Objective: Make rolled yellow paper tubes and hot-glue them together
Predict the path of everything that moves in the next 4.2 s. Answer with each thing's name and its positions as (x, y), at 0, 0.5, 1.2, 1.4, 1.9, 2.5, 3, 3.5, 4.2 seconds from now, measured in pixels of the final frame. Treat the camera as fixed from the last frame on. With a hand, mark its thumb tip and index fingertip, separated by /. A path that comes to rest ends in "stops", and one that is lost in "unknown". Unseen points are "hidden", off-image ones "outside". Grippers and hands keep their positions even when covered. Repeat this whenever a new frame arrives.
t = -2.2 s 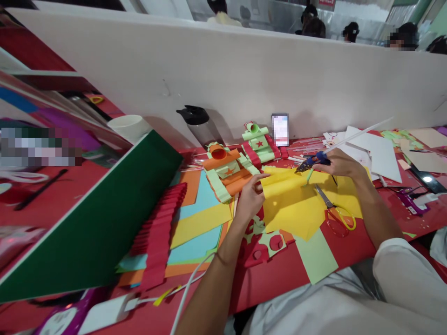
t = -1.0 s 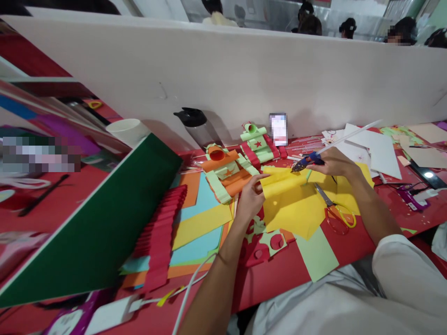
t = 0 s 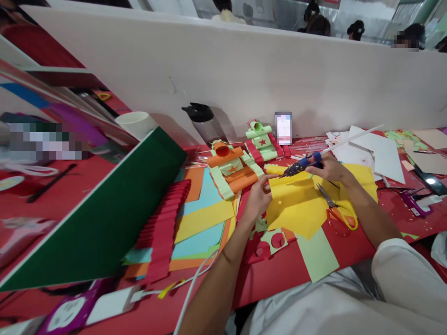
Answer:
blue hot glue gun: (305, 164) (322, 145) (330, 136) (326, 140) (313, 144) (313, 149) stops
yellow paper tube: (289, 186) (288, 185) (289, 184) (289, 183) (291, 184) (292, 186) (294, 189) (297, 192) (297, 193)
right hand: (301, 170)/(308, 171) (320, 161)/(326, 156) (329, 152)/(333, 146) (326, 155)/(331, 148) (315, 150)/(316, 148) (313, 156)/(313, 147) (310, 193)/(298, 180) (305, 196)/(294, 187) (303, 190)/(294, 184)

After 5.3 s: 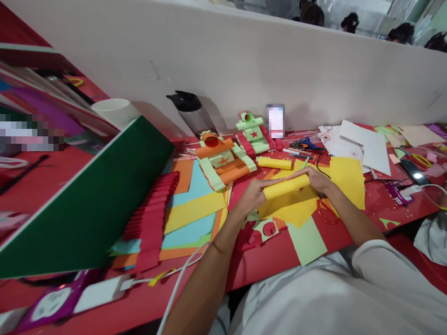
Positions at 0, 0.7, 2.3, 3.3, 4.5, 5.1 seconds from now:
yellow paper tube: (286, 187) (283, 178) (283, 184) (274, 169) hidden hidden
yellow paper piece: hidden hidden hidden (281, 194) (278, 169) (285, 176)
left hand: (279, 191)/(283, 183) (270, 182)/(267, 183) (266, 187)/(262, 188) (267, 193)/(268, 183) (267, 173)/(259, 159) (272, 185)/(277, 182)
right hand: (295, 185)/(285, 180) (299, 177)/(299, 176) (305, 180)/(302, 180) (293, 165)/(291, 165) (297, 171)/(295, 153) (300, 179)/(291, 171)

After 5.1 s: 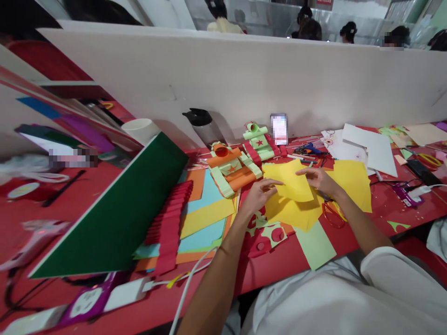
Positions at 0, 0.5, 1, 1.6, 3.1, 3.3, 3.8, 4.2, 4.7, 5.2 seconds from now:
yellow paper piece: (290, 181) (289, 171) (287, 182) (286, 185) (295, 176) (296, 178) stops
left hand: (278, 189)/(282, 187) (269, 176)/(273, 182) (274, 189)/(272, 163) (267, 187)/(278, 181) (267, 176)/(271, 172) (269, 176)/(275, 174) (276, 181)/(277, 181) stops
right hand: (304, 183)/(295, 176) (301, 176)/(305, 181) (301, 185)/(311, 187) (306, 179)/(301, 182) (305, 177)/(304, 171) stops

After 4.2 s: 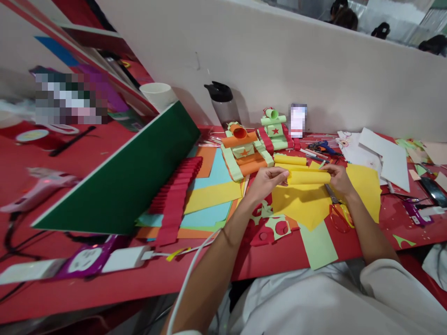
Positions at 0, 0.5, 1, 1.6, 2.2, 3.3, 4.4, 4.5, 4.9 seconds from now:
yellow paper piece: (309, 177) (309, 177) (309, 177) (308, 177) (297, 176) stops
left hand: (293, 174)/(290, 177) (293, 173)/(289, 178) (293, 176)/(290, 177) (293, 176)/(289, 178) (288, 181)/(287, 179) stops
right hand: (317, 179)/(318, 172) (317, 179)/(319, 173) (317, 179)/(319, 173) (316, 178)/(318, 172) (322, 172)/(317, 169) (312, 182)/(311, 179) stops

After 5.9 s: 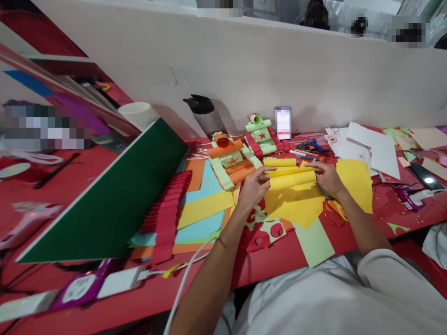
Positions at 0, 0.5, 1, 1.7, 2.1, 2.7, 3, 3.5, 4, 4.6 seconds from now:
blue hot glue gun: (311, 146) (311, 146) (311, 146) (311, 146) (310, 145) (314, 138) (315, 138) (317, 135) (324, 135) (336, 133)
left hand: (272, 184)/(278, 170) (280, 183)/(279, 170) (278, 182)/(273, 167) (279, 183)/(268, 169) (279, 184)/(267, 171) (279, 186)/(271, 170) stops
right hand: (306, 175)/(302, 168) (305, 175)/(301, 167) (307, 174)/(302, 162) (314, 163)/(312, 156) (314, 149)/(320, 151) (319, 144)/(322, 144) (316, 142)/(320, 144) (318, 141)/(322, 139) (320, 145)/(326, 143) (331, 141)/(331, 135)

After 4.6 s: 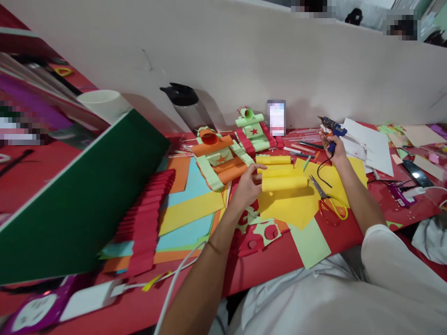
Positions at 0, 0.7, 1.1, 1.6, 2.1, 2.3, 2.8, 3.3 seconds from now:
blue hot glue gun: (332, 129) (330, 131) (327, 133) (324, 133) (330, 130) (333, 127) (327, 132) (321, 136)
right hand: (327, 138)/(327, 132) (320, 132)/(322, 137) (319, 135)/(319, 139) (316, 138)/(319, 141) (322, 138)/(325, 134) (324, 136)/(327, 133) (319, 142)/(320, 136) (321, 150)/(320, 151)

